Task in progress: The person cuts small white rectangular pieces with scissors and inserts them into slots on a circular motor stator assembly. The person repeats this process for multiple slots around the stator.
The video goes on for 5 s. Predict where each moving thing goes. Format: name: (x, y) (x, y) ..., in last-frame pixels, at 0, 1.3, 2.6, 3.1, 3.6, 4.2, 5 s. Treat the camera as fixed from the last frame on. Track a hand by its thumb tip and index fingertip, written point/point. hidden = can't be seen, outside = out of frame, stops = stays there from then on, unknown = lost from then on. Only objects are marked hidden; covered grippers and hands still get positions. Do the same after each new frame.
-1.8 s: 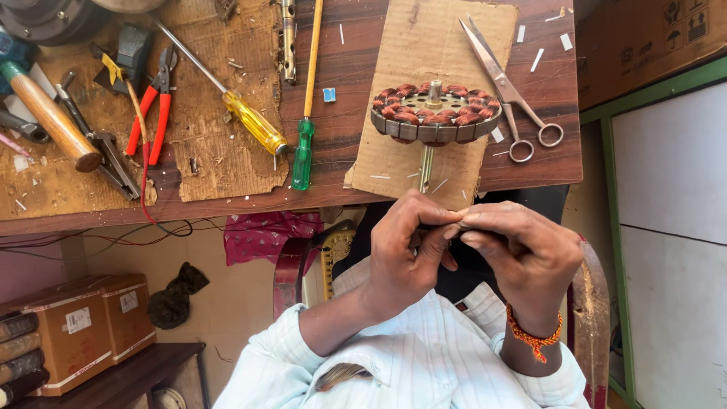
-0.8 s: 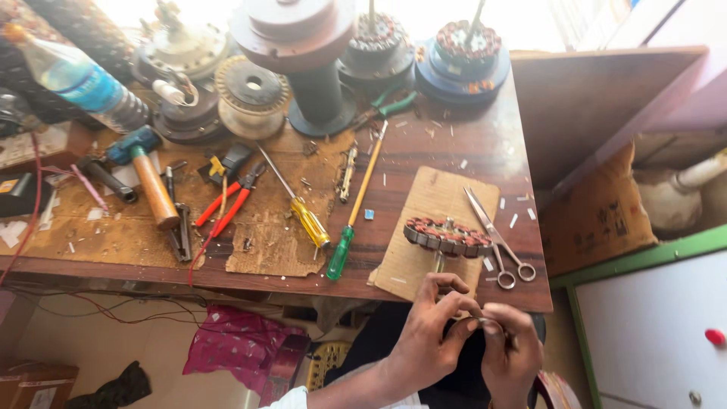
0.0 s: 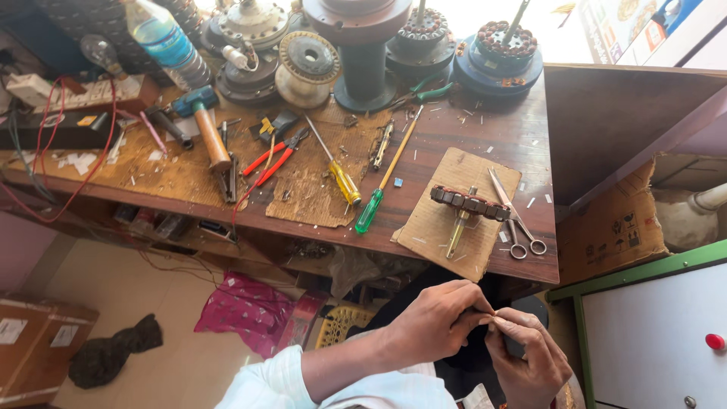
copper-wound motor stator with shaft: (469, 204) (469, 204) (469, 204) (481, 206) (469, 207) (466, 183) (476, 197)
small white insulation piece: (492, 319) (511, 269) (467, 297) (545, 265) (504, 228) (505, 244) (501, 235)
left hand: (485, 319)/(484, 311) (498, 277)/(503, 258) (458, 299)/(462, 280) (475, 228)/(495, 170) (464, 230)/(485, 157) (457, 198)/(437, 161) (465, 234)/(466, 177)
right hand: (487, 319)/(502, 319) (526, 275)/(524, 270) (476, 304)/(471, 302) (547, 260)/(552, 265) (501, 226)/(507, 228) (507, 243)/(510, 241) (505, 233)/(511, 233)

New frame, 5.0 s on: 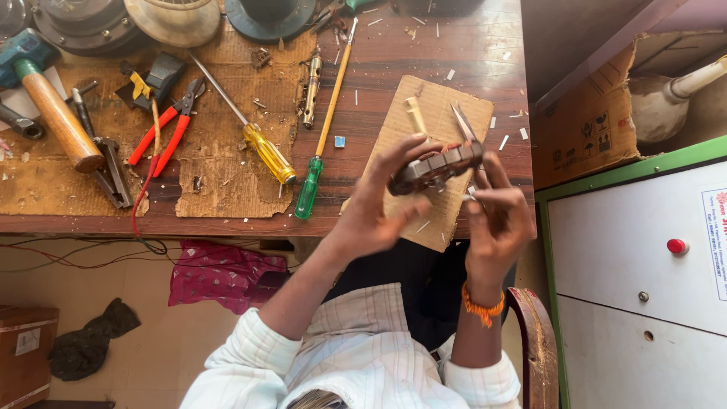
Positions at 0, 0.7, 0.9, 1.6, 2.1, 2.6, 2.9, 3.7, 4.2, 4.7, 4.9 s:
copper-wound motor stator with shaft: (436, 167) (435, 175) (416, 190) (427, 150) (428, 144) (427, 139) (437, 156) (440, 163) (445, 158) stops
small white insulation piece: (469, 195) (455, 129) (492, 136) (441, 177) (441, 176) (443, 179) (491, 160) (469, 164) (474, 161) (464, 157) (469, 164)
left hand: (427, 205)/(421, 137) (414, 199)/(443, 131) (407, 199)/(416, 161) (433, 168)/(434, 121) (428, 167)/(442, 127) (433, 160)/(448, 125) (447, 166)/(464, 131) (455, 173)/(468, 138) (462, 175)/(472, 142) (468, 174)/(470, 138) (467, 180)/(473, 142)
right hand: (474, 194)/(481, 192) (464, 128)/(461, 116) (494, 143)/(495, 137) (441, 172)/(450, 174) (448, 171)/(458, 171) (447, 173)/(459, 173) (488, 159)/(499, 158) (475, 164)/(478, 158) (485, 161)/(488, 152) (478, 160)/(476, 153) (476, 165)/(482, 156)

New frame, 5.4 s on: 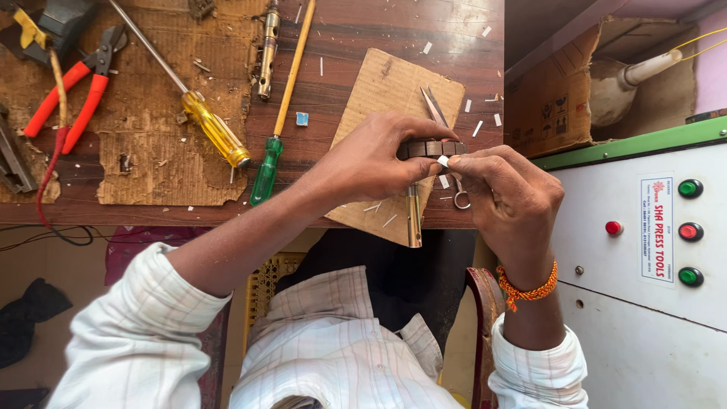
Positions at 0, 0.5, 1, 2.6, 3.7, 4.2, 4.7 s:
copper-wound motor stator with shaft: (429, 150) (433, 145) (429, 143) (402, 196) (402, 133) stops
left hand: (435, 172)/(452, 138) (441, 163)/(456, 133) (442, 155)/(451, 129) (413, 213)/(395, 182) (229, 93)/(189, 63) outside outside
right hand: (458, 164)/(454, 158) (464, 171)/(453, 156) (447, 156)/(454, 136) (417, 202)/(422, 174) unknown

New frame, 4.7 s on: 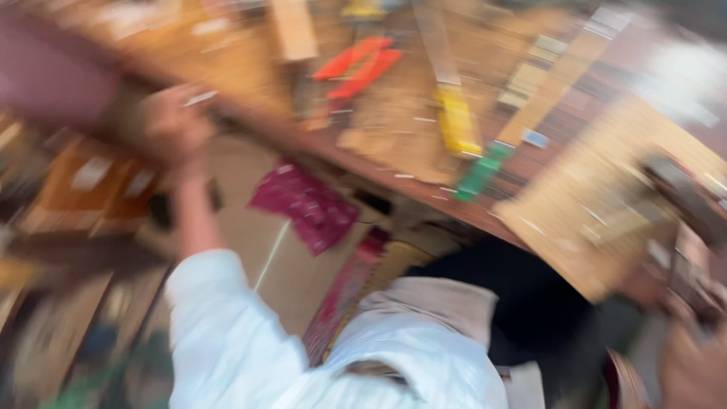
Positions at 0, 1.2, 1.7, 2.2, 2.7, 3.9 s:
steel scissors: hidden (543, 325) (619, 337) (702, 375) (702, 347) (537, 293)
small white insulation piece: (201, 99) (574, 286) (577, 243) (586, 296) (587, 318) (564, 251)
left hand: (199, 87)/(200, 84) (580, 277)/(581, 271) (573, 243)/(573, 236) (577, 296)/(577, 289) (585, 317)/(614, 308) (567, 242)/(569, 234)

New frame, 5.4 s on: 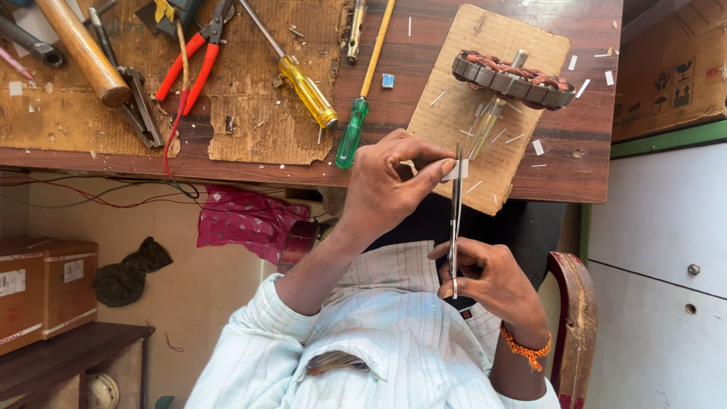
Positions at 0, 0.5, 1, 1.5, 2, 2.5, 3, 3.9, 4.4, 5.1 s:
steel scissors: (456, 222) (455, 222) (481, 217) (485, 211) (440, 221) (438, 218) (479, 204) (433, 109) stops
small white insulation piece: (453, 169) (450, 171) (441, 157) (461, 180) (443, 169) (440, 170) (411, 137) (409, 175) (461, 192) (459, 175)
left hand: (447, 164)/(449, 155) (445, 164)/(446, 156) (435, 153)/(436, 145) (449, 172)/(464, 155) (438, 166)/(441, 158) (434, 168)/(435, 160) (404, 142)/(408, 139) (406, 177)/(403, 172) (447, 193)/(451, 190) (450, 183)/(450, 169)
right hand: (435, 294)/(434, 261) (437, 292)/(430, 255) (446, 279)/(447, 252) (438, 278)/(438, 230) (416, 293)/(409, 244) (414, 289)/(411, 258) (467, 257)/(468, 219) (419, 183)/(420, 166) (467, 198)/(474, 192) (465, 172)/(464, 169)

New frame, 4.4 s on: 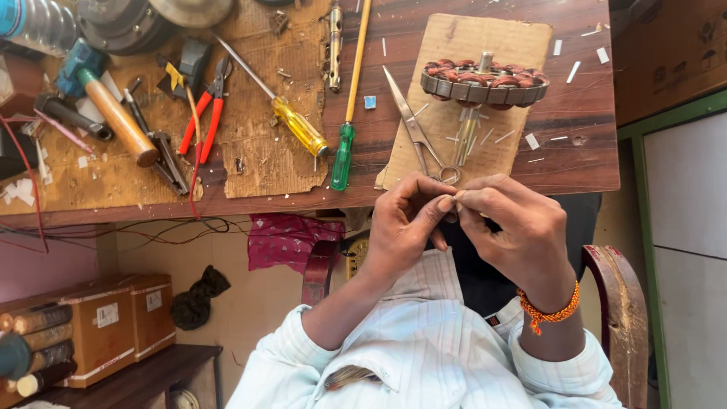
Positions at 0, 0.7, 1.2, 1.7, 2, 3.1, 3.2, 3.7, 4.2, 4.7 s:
small white insulation piece: (457, 199) (450, 183) (461, 163) (460, 177) (467, 194) (451, 198) (449, 199) (446, 175) (438, 172) (436, 182)
left hand: (445, 200)/(450, 196) (442, 192)/(440, 177) (457, 170)/(455, 158) (451, 180)/(452, 170) (461, 193)/(467, 185) (444, 198)/(446, 191) (443, 201)/(444, 195) (433, 181)/(431, 176) (428, 178)/(427, 170) (437, 205)/(434, 176)
right hand: (461, 205)/(465, 198) (455, 179)/(455, 175) (470, 164)/(476, 157) (466, 179)/(470, 170) (472, 196)/(481, 189) (455, 203)/(465, 196) (454, 206)/(461, 199) (459, 175)/(460, 158) (445, 167)/(448, 159) (451, 177)/(452, 170)

